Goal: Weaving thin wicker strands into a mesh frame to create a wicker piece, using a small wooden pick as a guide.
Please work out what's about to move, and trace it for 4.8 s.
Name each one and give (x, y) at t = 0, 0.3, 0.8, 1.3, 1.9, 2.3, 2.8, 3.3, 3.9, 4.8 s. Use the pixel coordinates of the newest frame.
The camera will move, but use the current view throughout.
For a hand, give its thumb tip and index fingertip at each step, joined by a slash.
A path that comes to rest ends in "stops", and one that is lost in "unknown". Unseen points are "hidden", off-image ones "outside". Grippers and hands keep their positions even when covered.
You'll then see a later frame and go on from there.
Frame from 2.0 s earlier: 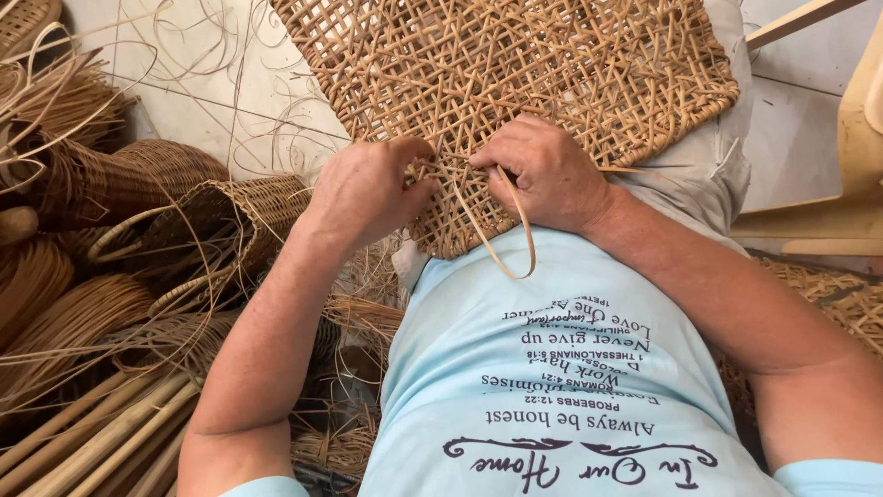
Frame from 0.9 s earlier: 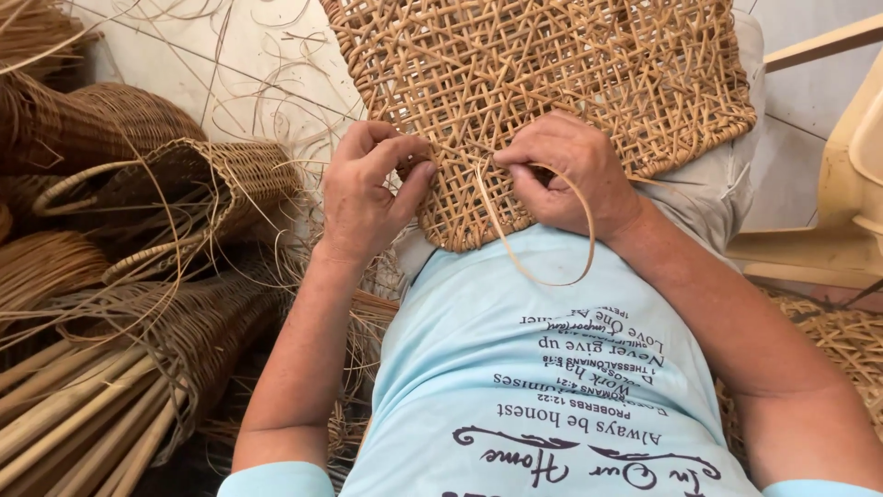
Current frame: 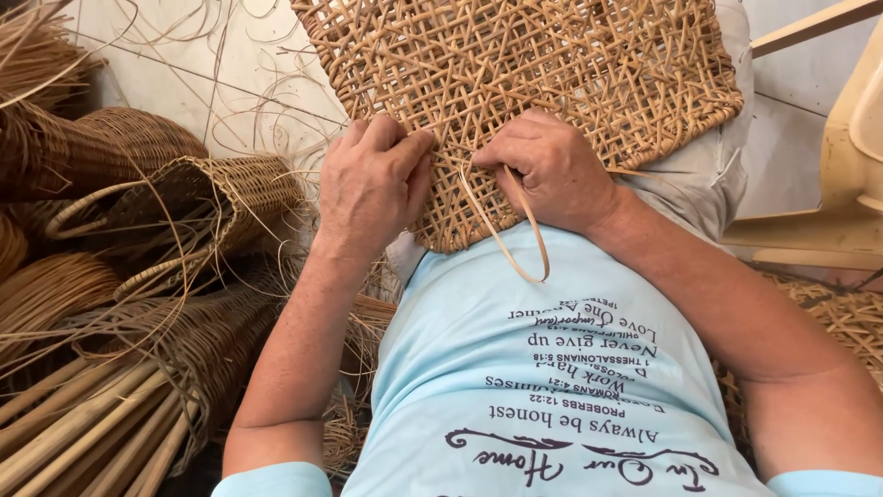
thin wicker strand: (535, 235) (593, 210) (642, 154) (625, 170) (593, 174) (597, 171) (604, 170) (570, 166) (511, 167) (458, 173)
left hand: (424, 158)/(426, 146) (424, 154)/(424, 136) (437, 164)/(458, 140) (427, 175)/(437, 156) (417, 147)/(418, 135) (419, 140)/(430, 130) (455, 195)/(456, 155) (476, 215)/(488, 183) stops
right hand: (487, 155)/(477, 169) (509, 146)/(491, 155) (521, 149)/(523, 142) (492, 138)/(484, 144) (463, 162)/(460, 137) (466, 149)/(458, 132) (479, 140)/(475, 131) (460, 132)/(464, 132) (442, 133)/(463, 134) (427, 130)/(455, 128)

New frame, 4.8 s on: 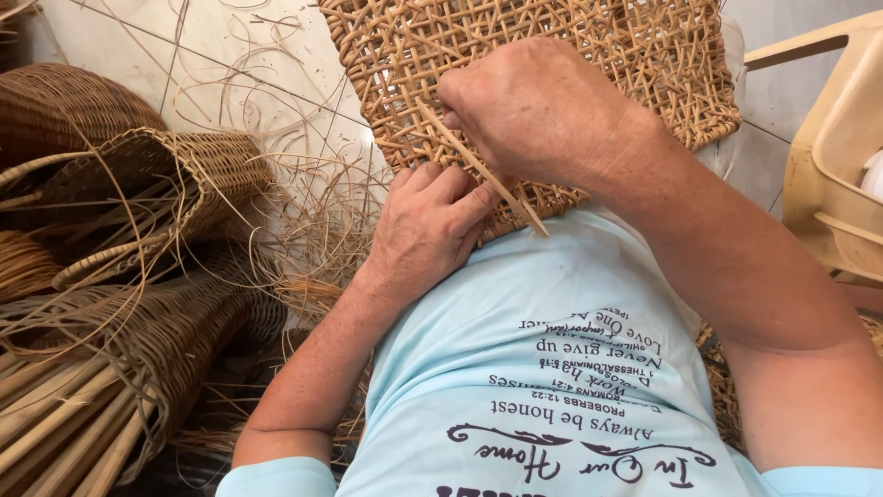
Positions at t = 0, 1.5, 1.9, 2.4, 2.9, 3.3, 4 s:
thin wicker strand: (480, 166) (491, 155) (469, 161) (465, 164) (590, 203) (590, 223) (576, 220)
left hand: (493, 206)/(507, 178) (495, 204)/(509, 172) (493, 203)/(508, 177) (495, 205)/(512, 175) (493, 202)/(506, 181) (451, 161)/(456, 135) (453, 129)/(445, 128)
right hand: (451, 118)/(481, 118) (458, 113)/(482, 105) (469, 128)/(471, 117) (455, 119)/(453, 115) (478, 150)/(476, 146) (492, 159)/(483, 154) (492, 152)/(482, 152)

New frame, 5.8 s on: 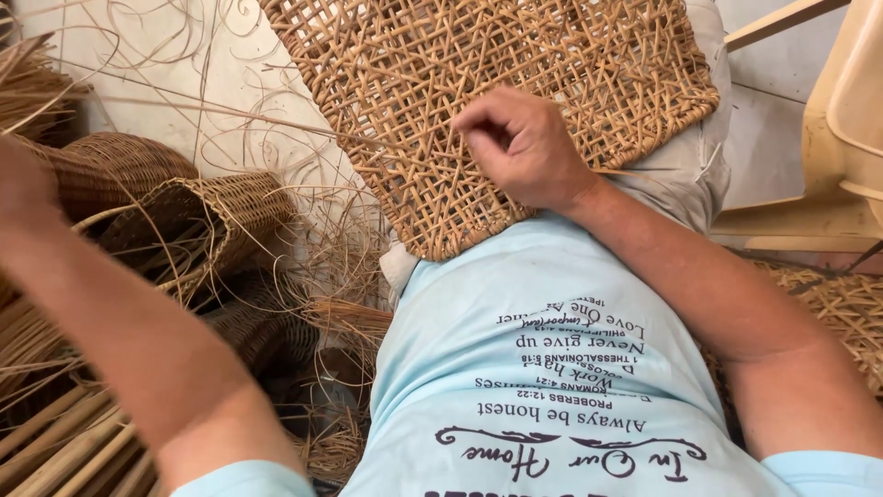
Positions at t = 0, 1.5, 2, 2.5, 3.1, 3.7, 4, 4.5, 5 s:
thin wicker strand: (262, 119) (256, 140) (287, 135) (340, 128) (472, 108) (458, 127) (471, 137) (480, 122) (455, 168)
woven wicker mesh frame: (491, 80) (476, 75) (461, 78) (461, 78) (461, 78) (461, 78) (461, 78) (461, 78) (468, 78)
left hand: (4, 126)/outside (173, 121)/(157, 161) (225, 130)/(209, 132) (321, 111)/(318, 137) (317, 118)/(322, 106) (284, 108)/(302, 64) (316, 112)/(330, 92) (334, 107)/(333, 81) (356, 157)/(339, 135)
right hand: (470, 128)/(459, 133) (444, 132)/(438, 130) (356, 177)/(302, 140) (344, 156)/(323, 122) (389, 113)/(374, 102) (385, 127)/(370, 118) (378, 135)/(366, 116) (389, 114)/(373, 106) (401, 138)/(394, 138)

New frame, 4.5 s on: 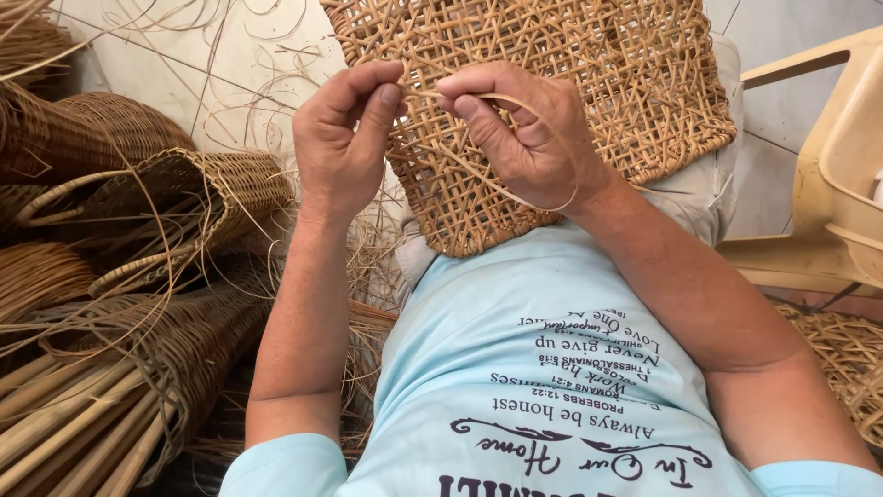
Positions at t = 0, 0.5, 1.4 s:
thin wicker strand: (541, 120) (506, 164) (505, 148)
left hand: (392, 90)/(395, 64) (400, 143)/(385, 120) (410, 158)/(372, 107)
right hand: (462, 100)/(444, 91) (457, 128)/(447, 128) (446, 115)/(436, 120)

